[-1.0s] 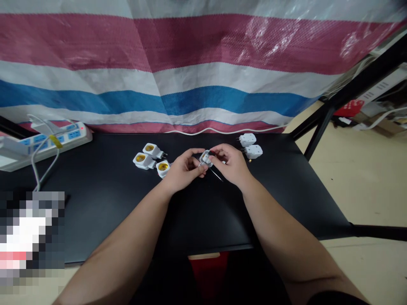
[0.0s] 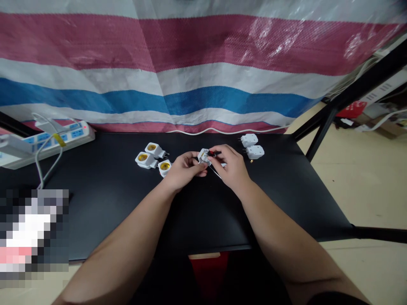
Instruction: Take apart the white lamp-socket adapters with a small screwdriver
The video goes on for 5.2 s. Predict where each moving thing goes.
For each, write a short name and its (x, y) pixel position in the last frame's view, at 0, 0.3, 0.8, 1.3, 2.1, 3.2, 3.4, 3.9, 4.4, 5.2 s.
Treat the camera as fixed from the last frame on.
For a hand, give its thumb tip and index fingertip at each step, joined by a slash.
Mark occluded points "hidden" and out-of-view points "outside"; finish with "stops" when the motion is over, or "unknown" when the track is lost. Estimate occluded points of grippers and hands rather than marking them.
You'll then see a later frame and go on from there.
white lamp-socket adapter body: (204, 157) (203, 154) (203, 153) (203, 157) (203, 155) (199, 152) (203, 155) (204, 157) (199, 148) (198, 148)
small red switch piece: (211, 152) (215, 152) (214, 152) (209, 169) (201, 200) stops
left hand: (210, 165)/(205, 156) (209, 161)/(203, 153) (209, 160)/(203, 152) (213, 173)/(205, 160) (212, 171)/(205, 159) (207, 161)/(200, 153) (211, 167)/(205, 156) (211, 171)/(208, 158) (204, 156)/(198, 148) (202, 155)/(199, 148)
right hand: (210, 157)/(207, 152) (211, 157)/(213, 151) (208, 156)/(213, 151) (211, 157)/(209, 155) (212, 156)/(207, 154) (211, 156)/(213, 156) (212, 157)/(211, 156) (209, 158)/(213, 156) (208, 157)/(211, 154) (209, 171)/(206, 172)

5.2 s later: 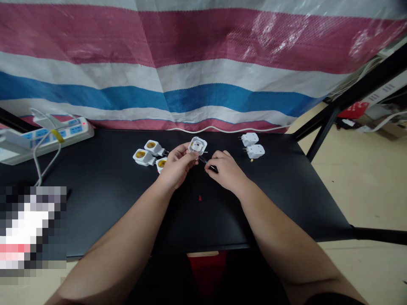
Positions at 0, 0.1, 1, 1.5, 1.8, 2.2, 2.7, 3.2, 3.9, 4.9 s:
small red switch piece: (200, 198) (200, 198) (204, 182) (209, 152) (210, 153) (211, 153) (210, 151) (211, 150) hidden hidden
left hand: (201, 154)/(199, 146) (202, 153)/(199, 146) (198, 151)/(194, 140) (197, 150)/(191, 139) (199, 151)/(193, 139) (202, 153)/(195, 139) (206, 160)/(198, 141) (207, 164)/(203, 144) (206, 163)/(203, 144) (202, 160)/(197, 146)
right hand: (208, 169)/(205, 171) (207, 169)/(205, 170) (202, 190)/(199, 187) (212, 154)/(212, 147) (212, 150)/(212, 149) (211, 149)/(211, 152) (210, 153)/(211, 148) (212, 152)/(209, 148) (214, 151)/(209, 148) (208, 169)/(207, 170)

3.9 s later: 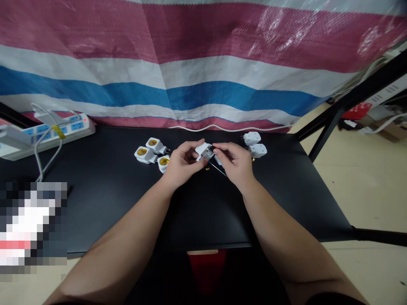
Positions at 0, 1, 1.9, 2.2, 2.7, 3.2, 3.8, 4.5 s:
white lamp-socket adapter body: (204, 152) (197, 152) (209, 163) (221, 177) (216, 168) (210, 169) stops
white adapter back cover: (219, 161) (219, 161) (219, 161) (219, 161) (222, 156) (218, 151) (223, 156) (211, 167)
small brass contact piece: (207, 169) (207, 169) hidden hidden hidden hidden (256, 171) (256, 171)
left hand: (208, 162)/(205, 142) (204, 159)/(199, 145) (215, 172)/(213, 159) (227, 191)/(226, 166) (220, 178)/(219, 163) (212, 177)/(214, 165) (211, 178)/(211, 166) (212, 177)/(211, 167)
right hand: (216, 150)/(211, 147) (209, 168)/(208, 169) (254, 172)/(254, 170) (234, 192)/(229, 174) (239, 165)/(221, 160) (228, 164)/(221, 155) (221, 160)/(221, 158) (212, 174)/(208, 173)

